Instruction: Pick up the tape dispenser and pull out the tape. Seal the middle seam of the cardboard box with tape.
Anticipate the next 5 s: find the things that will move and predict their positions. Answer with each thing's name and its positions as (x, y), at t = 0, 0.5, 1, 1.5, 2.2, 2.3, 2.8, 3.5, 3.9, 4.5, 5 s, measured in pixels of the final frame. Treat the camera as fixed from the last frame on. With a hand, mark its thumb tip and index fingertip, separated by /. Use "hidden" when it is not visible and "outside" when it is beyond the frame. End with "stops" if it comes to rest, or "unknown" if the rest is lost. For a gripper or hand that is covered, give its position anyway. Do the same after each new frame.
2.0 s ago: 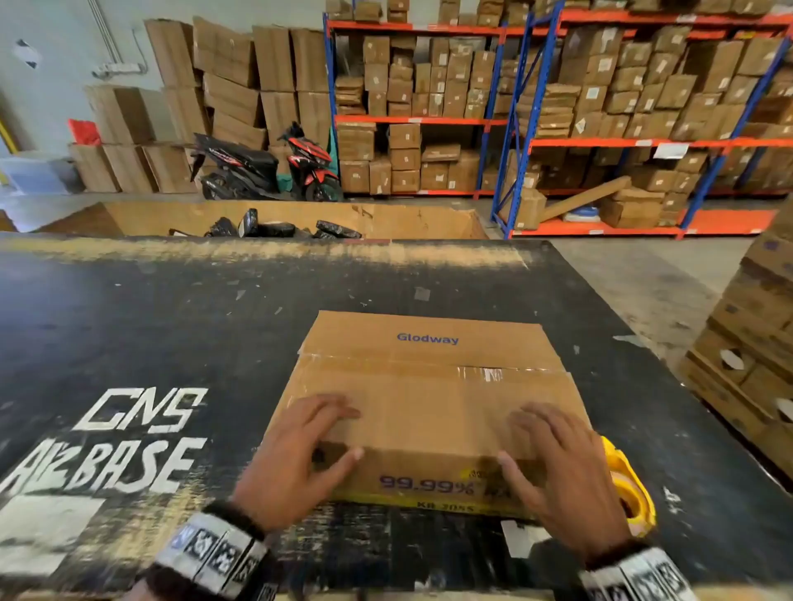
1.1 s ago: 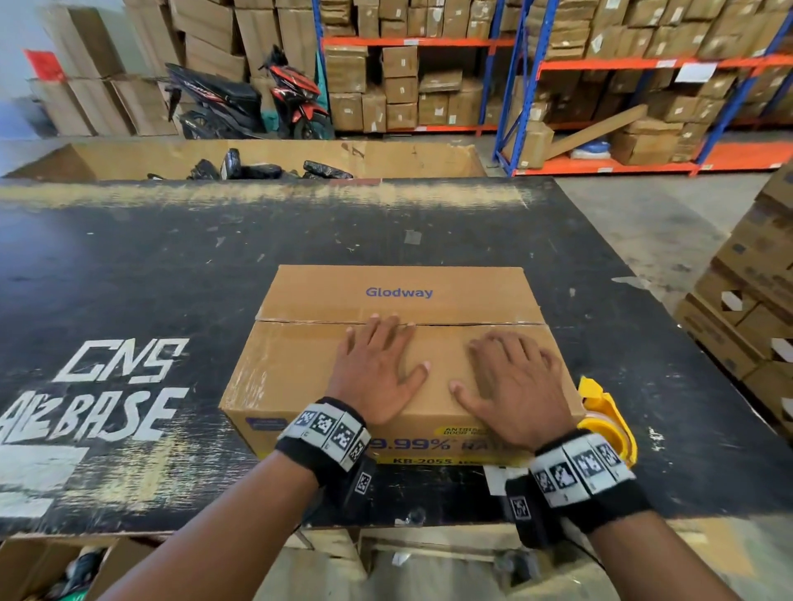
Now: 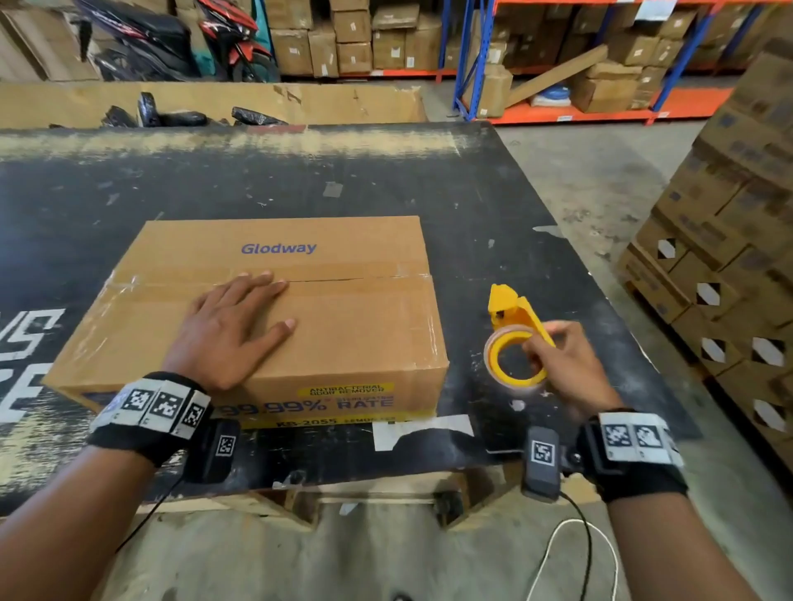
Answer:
yellow tape dispenser with clear tape roll: (517, 341) (346, 238) (166, 229) (104, 237) (110, 243) (110, 244) (94, 243) (366, 229) (400, 232) (490, 239) (503, 282)
left hand: (290, 321)/(283, 284) (284, 324)/(279, 281) (143, 325)/(145, 279) (82, 238)/(104, 229) (60, 274)/(67, 265) (73, 285)/(82, 276) (96, 296)/(102, 254) (131, 316)/(137, 263) (250, 322)/(244, 264) (379, 324)/(357, 262) (381, 324)/(358, 261)
right hand: (520, 339)/(529, 334) (352, 253)/(366, 218) (191, 250)/(205, 219) (134, 260)/(159, 230) (136, 263)/(161, 228) (134, 266)/(159, 229) (134, 266)/(127, 214) (404, 264)/(368, 225) (413, 259)/(372, 223) (496, 271)/(454, 235) (487, 295)/(456, 279)

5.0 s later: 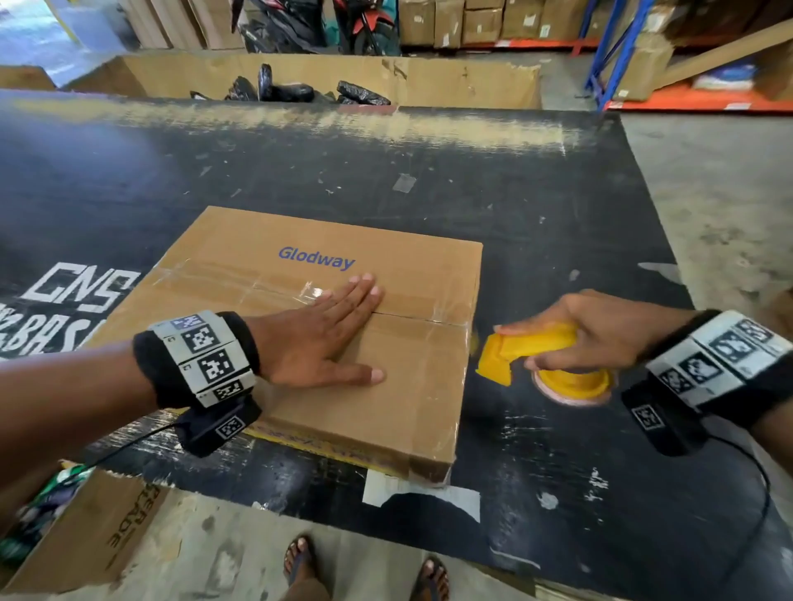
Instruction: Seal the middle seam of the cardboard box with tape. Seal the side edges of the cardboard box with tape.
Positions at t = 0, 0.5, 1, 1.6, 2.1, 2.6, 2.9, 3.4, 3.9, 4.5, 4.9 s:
yellow tape dispenser with clear tape roll: (549, 359) (606, 369) (557, 366) (406, 349) (426, 305) (430, 301) (434, 302) (382, 497) (373, 562) outside outside
left hand: (379, 377)/(378, 289) (482, 364)/(500, 364) (541, 279)/(565, 273) (479, 147)/(493, 158) (466, 207)/(485, 205) (465, 244)/(481, 233) (461, 245)/(485, 241) (451, 283)/(482, 249) (449, 287)/(483, 249) (429, 506)/(497, 482) (330, 478)/(381, 482)
right hand: (527, 365)/(494, 332) (592, 373)/(587, 308) (524, 385)/(606, 322) (370, 372)/(450, 290) (392, 313)/(468, 255) (401, 303)/(467, 256) (401, 303)/(469, 260) (344, 495)/(437, 433) (354, 559)/(431, 505) outside outside

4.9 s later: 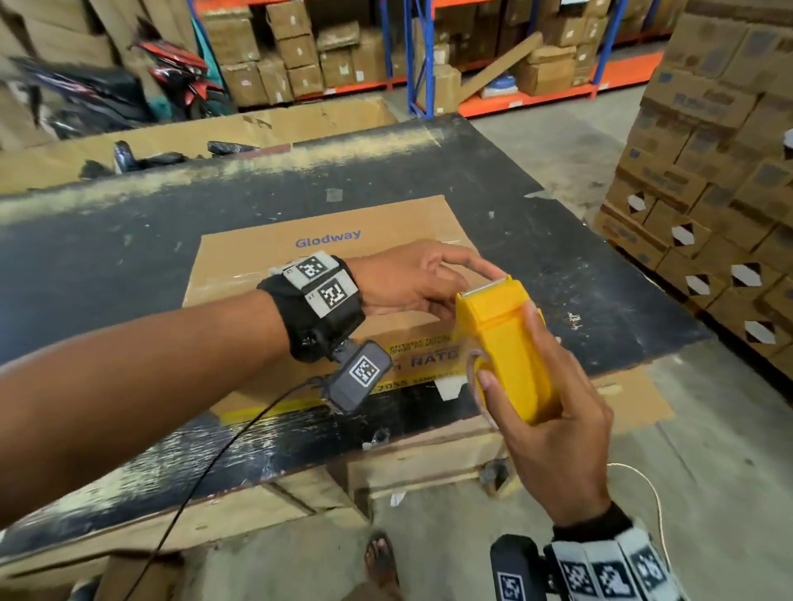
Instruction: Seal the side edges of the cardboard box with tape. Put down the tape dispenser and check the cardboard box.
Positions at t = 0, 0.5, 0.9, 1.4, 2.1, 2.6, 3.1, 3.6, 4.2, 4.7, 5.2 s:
yellow tape dispenser with clear tape roll: (506, 351) (275, 300) (83, 289) (102, 256) (119, 280) (124, 446) (200, 460) (275, 404) (571, 290) (544, 322) (558, 320)
left hand: (470, 297)/(498, 286) (285, 263)/(308, 247) (172, 176)/(190, 164) (208, 216)/(223, 210) (213, 247)/(236, 232) (213, 248)/(234, 232) (189, 335)/(223, 292) (236, 365)/(264, 320) (502, 322)/(510, 285) (507, 321)/(507, 279) (260, 320)/(248, 295)
right hand: (484, 378)/(534, 313) (281, 338)/(309, 257) (94, 337)/(123, 246) (104, 279)/(152, 225) (115, 294)/(171, 246) (87, 467)/(173, 396) (189, 455)/(235, 408) (285, 419)/(300, 350) (573, 292)/(576, 275) (551, 320)/(550, 324) (485, 278)/(487, 257)

